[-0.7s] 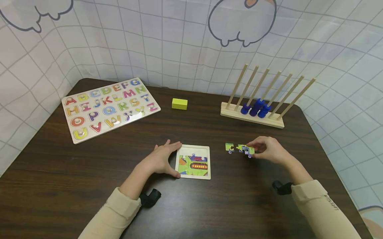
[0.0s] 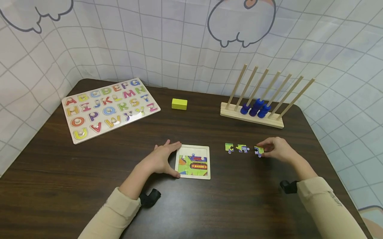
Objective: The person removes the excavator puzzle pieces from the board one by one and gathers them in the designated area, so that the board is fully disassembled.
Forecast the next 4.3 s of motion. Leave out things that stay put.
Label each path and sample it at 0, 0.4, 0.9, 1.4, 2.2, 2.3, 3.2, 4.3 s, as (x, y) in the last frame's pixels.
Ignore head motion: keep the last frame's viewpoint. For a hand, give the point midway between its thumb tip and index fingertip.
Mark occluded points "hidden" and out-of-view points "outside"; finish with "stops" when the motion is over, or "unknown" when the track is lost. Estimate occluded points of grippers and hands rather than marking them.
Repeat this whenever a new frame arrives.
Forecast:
right hand: (257, 149) (255, 148) (254, 148) (254, 148) (250, 147) (249, 146) (224, 149) (191, 153)

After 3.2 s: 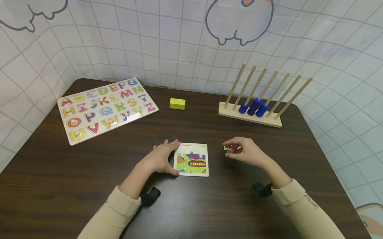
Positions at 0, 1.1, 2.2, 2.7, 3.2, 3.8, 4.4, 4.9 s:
green and orange puzzle piece: (182, 158) (182, 158) (182, 158) (182, 158) (183, 158) (183, 158) (184, 157) (189, 154)
right hand: (223, 149) (190, 153) (185, 158) (185, 159) (185, 158) (186, 156) (186, 155) (191, 153)

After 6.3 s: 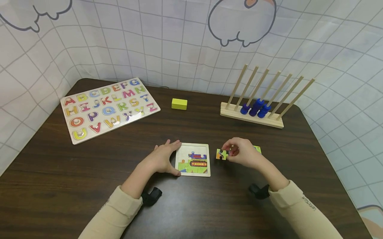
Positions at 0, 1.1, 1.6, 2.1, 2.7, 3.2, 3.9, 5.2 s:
green and orange puzzle piece: (222, 155) (232, 159) stops
right hand: (224, 153) (233, 157) (233, 158) (233, 158) (233, 158) (233, 158) (232, 155) (208, 152)

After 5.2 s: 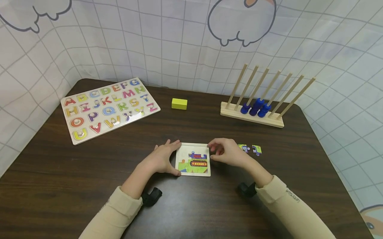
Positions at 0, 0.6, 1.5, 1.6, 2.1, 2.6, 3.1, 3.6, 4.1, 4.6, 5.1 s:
right hand: (208, 152) (198, 155) (194, 158) (194, 158) (194, 157) (194, 158) (194, 157) (194, 158) (193, 158) (194, 156) (198, 155)

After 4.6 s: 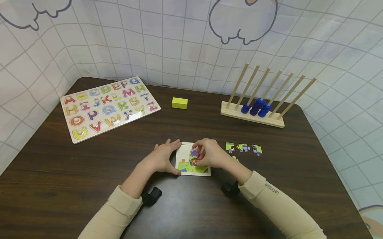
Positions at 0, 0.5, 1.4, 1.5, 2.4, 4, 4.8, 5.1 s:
purple, red and green puzzle piece: (195, 155) (200, 155) (218, 154) (220, 154) (242, 158) (246, 160) stops
right hand: (194, 156) (198, 155) (216, 152) (219, 153) (240, 156) (244, 158) (242, 156) (238, 156)

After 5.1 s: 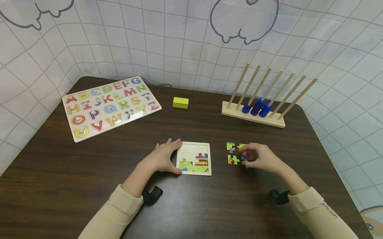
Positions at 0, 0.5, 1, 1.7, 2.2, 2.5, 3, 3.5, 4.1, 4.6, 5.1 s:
right hand: (239, 156) (229, 155) (217, 156) (206, 156) (203, 156) stops

